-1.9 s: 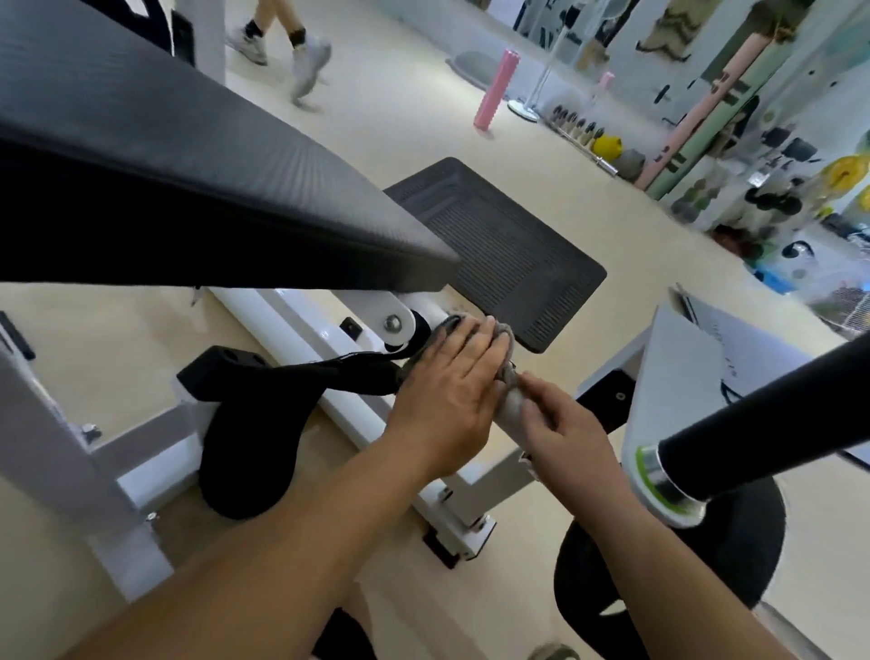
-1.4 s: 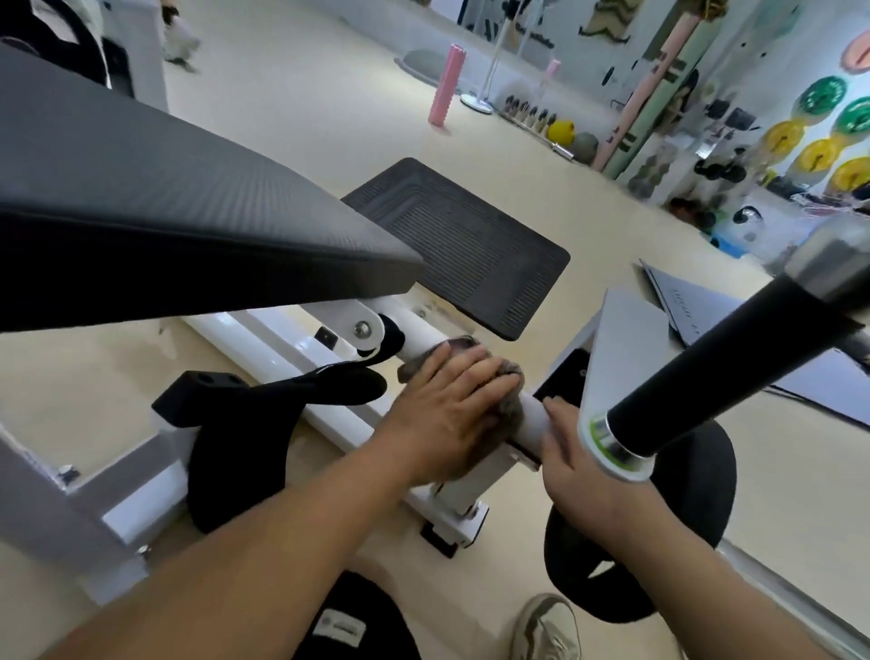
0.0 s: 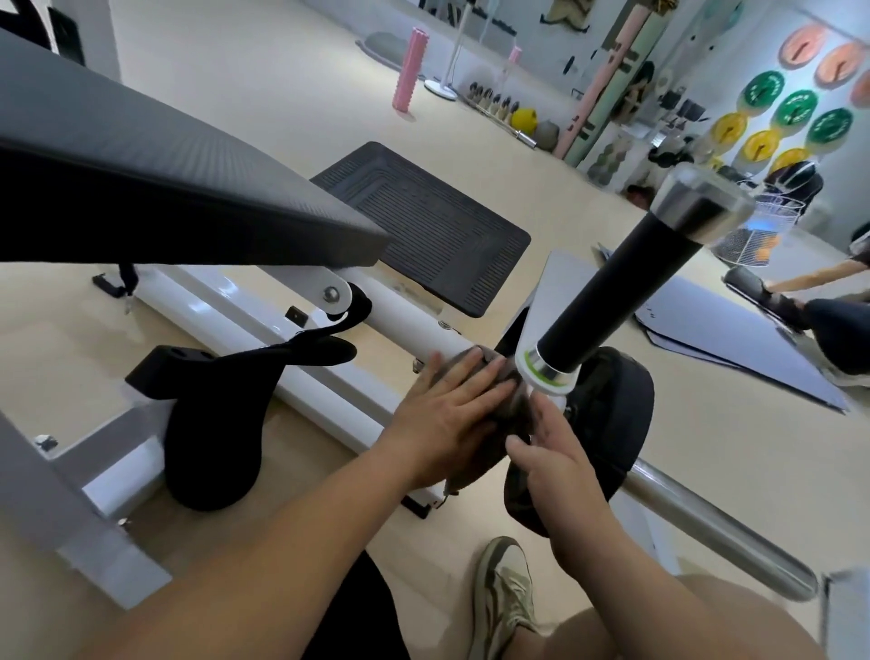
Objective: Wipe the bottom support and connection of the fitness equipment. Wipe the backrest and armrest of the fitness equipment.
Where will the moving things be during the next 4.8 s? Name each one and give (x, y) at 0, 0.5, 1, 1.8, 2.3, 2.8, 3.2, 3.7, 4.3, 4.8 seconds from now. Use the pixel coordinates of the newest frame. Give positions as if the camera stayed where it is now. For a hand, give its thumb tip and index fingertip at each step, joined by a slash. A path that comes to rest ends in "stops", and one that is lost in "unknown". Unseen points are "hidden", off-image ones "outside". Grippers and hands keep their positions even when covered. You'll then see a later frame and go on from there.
gray cleaning cloth: (487, 401) (484, 393) (481, 384) (548, 414) (532, 410) (503, 519) (508, 505) (771, 389) outside outside

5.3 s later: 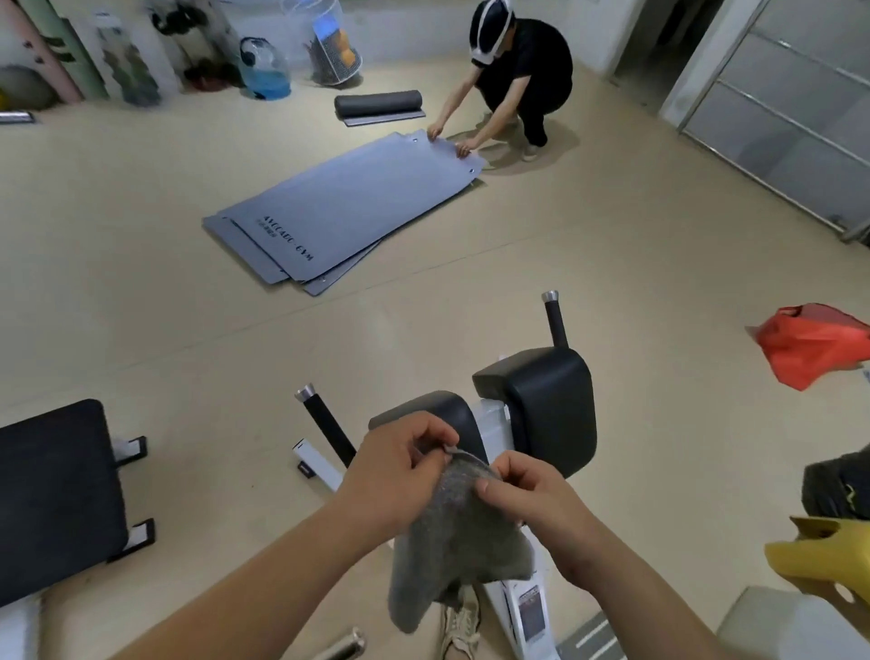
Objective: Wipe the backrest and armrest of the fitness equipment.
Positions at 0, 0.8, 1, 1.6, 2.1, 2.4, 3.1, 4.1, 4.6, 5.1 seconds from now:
gray cleaning cloth: (453, 533) (516, 368) (511, 367) (508, 366) (507, 394) (516, 376) (522, 390) hidden hidden (510, 454)
left hand: (442, 451)/(461, 443) (436, 397)/(444, 389) (429, 395)/(415, 394) (433, 393)/(413, 394) (432, 393)/(412, 392) (432, 394)/(413, 395) (431, 395)/(413, 395) (433, 393)/(426, 407) (432, 392)/(426, 407) (434, 394)/(427, 414)
right hand: (475, 488)/(490, 502) (472, 392)/(482, 392) (469, 386)/(477, 400) (470, 402)/(464, 407) (472, 404)/(467, 410) (477, 408)/(466, 397) (505, 424)/(491, 405) unknown

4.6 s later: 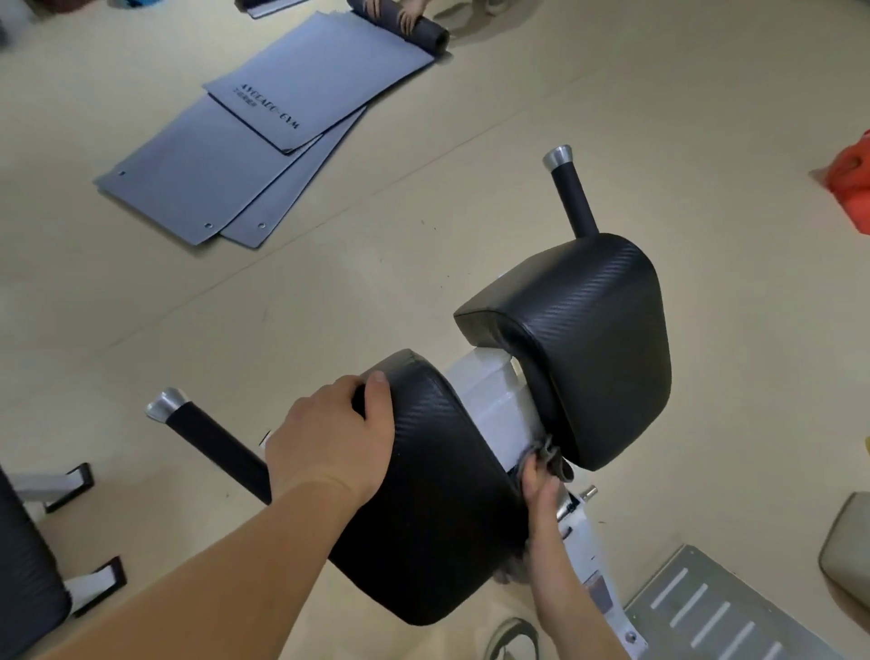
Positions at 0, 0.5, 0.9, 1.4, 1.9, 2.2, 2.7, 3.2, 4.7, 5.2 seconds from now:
gray cleaning cloth: hidden (536, 436) (600, 593) (561, 531) (586, 523) (583, 553) (597, 552) (599, 618) (536, 582) (533, 567)
left hand: (370, 368)/(375, 390) (373, 372)/(376, 404) (547, 587)/(571, 542) (535, 558)/(540, 527) (518, 557)/(509, 519) (513, 549)/(506, 518) (521, 549)/(521, 525) (557, 611)/(546, 587) (522, 567)/(526, 551) (556, 576)/(527, 550)

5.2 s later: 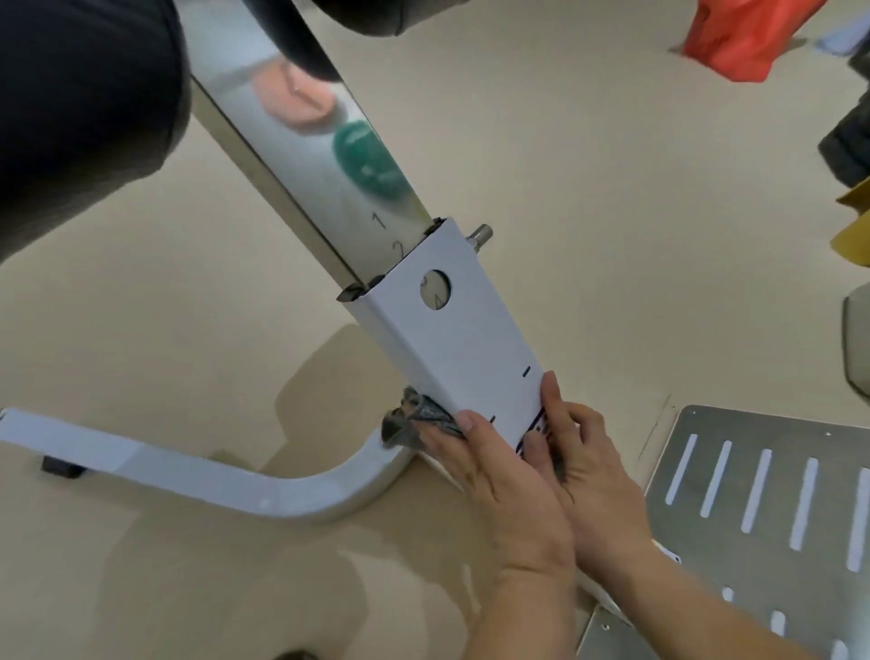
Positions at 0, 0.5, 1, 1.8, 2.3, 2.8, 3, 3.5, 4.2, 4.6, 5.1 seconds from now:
gray cleaning cloth: (419, 419) (364, 414) (454, 487) (548, 574) (538, 571) (622, 591) (611, 520) (480, 331) (550, 424) (569, 473) (607, 529)
left hand: (455, 403)/(414, 406) (417, 286)/(336, 275) (545, 463)/(461, 439) (627, 536)/(559, 524) (624, 546)/(558, 537) (596, 560)/(606, 539) (627, 519)/(622, 490) (492, 360)/(491, 321) (553, 446)/(542, 340) (562, 449)/(546, 362) (614, 526)/(613, 448)
right hand: (530, 436)/(549, 375) (535, 435)/(550, 378) (607, 471)/(581, 434) (632, 471)/(593, 448) (631, 469)/(593, 446) (627, 483)/(589, 488) (626, 490)/(587, 506) (516, 276)/(473, 269) (565, 370)/(522, 396) (598, 430)/(557, 441) (621, 490)/(593, 482)

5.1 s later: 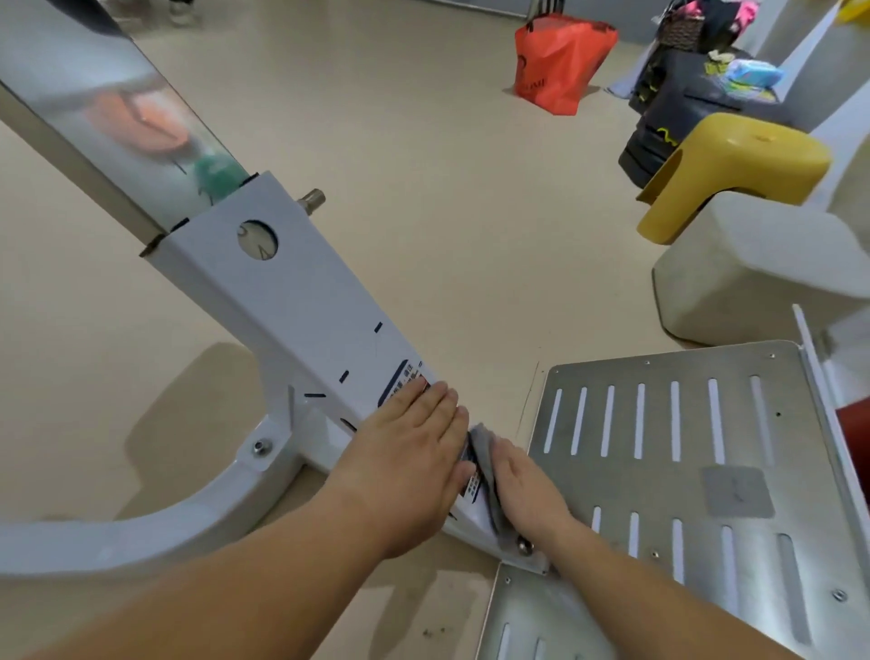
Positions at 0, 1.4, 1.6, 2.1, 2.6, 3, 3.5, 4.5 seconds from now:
gray cleaning cloth: (489, 479) (534, 475) (581, 409) (685, 358) (707, 417) (716, 392) (733, 364) (678, 392)
left hand: (477, 456)/(471, 389) (534, 418)/(492, 389) (643, 382)/(620, 395) (680, 365)/(708, 366) (780, 467)/(775, 418) (774, 437)/(754, 366) (765, 371)/(733, 321) (730, 416)/(685, 363)
right hand: (494, 436)/(476, 442) (546, 410)/(528, 448) (610, 357)/(554, 377) (823, 354)/(816, 351) (828, 358)/(828, 377) (825, 353)/(824, 351) (826, 354)/(817, 343) (816, 354)/(807, 344)

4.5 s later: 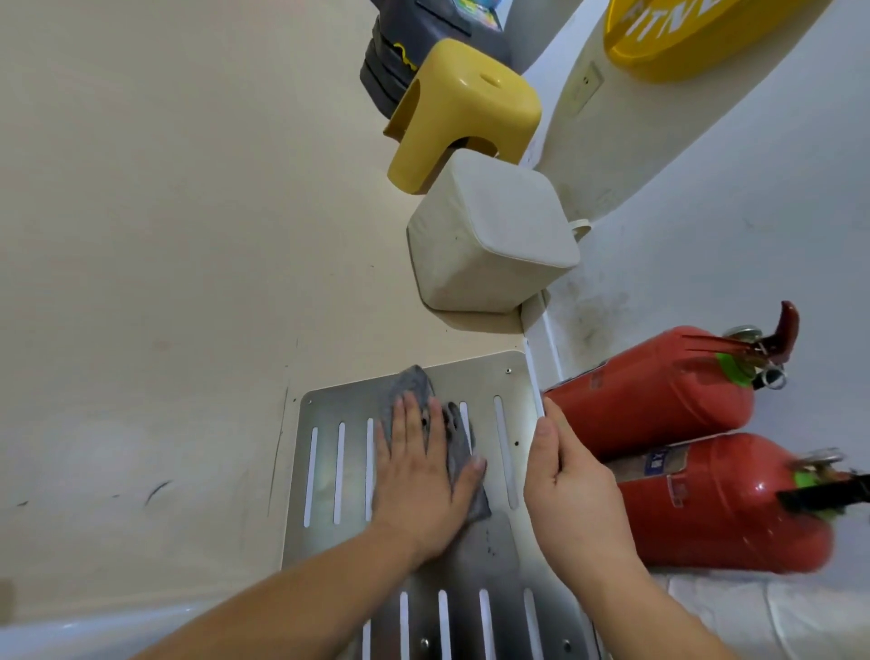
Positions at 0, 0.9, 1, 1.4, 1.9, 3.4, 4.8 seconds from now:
gray cleaning cloth: (432, 438) (320, 472) (317, 481) (419, 427) (494, 399) outside outside
left hand: (480, 460)/(437, 398) (352, 459)/(306, 437) (350, 461)/(303, 446) (457, 432)/(417, 388) (517, 423)/(496, 374) outside outside
right hand: (545, 422)/(536, 390) (546, 423)/(535, 393) (546, 420)/(532, 393) (547, 421)/(541, 392) (545, 422)/(544, 394) outside/(598, 618) outside/(604, 652)

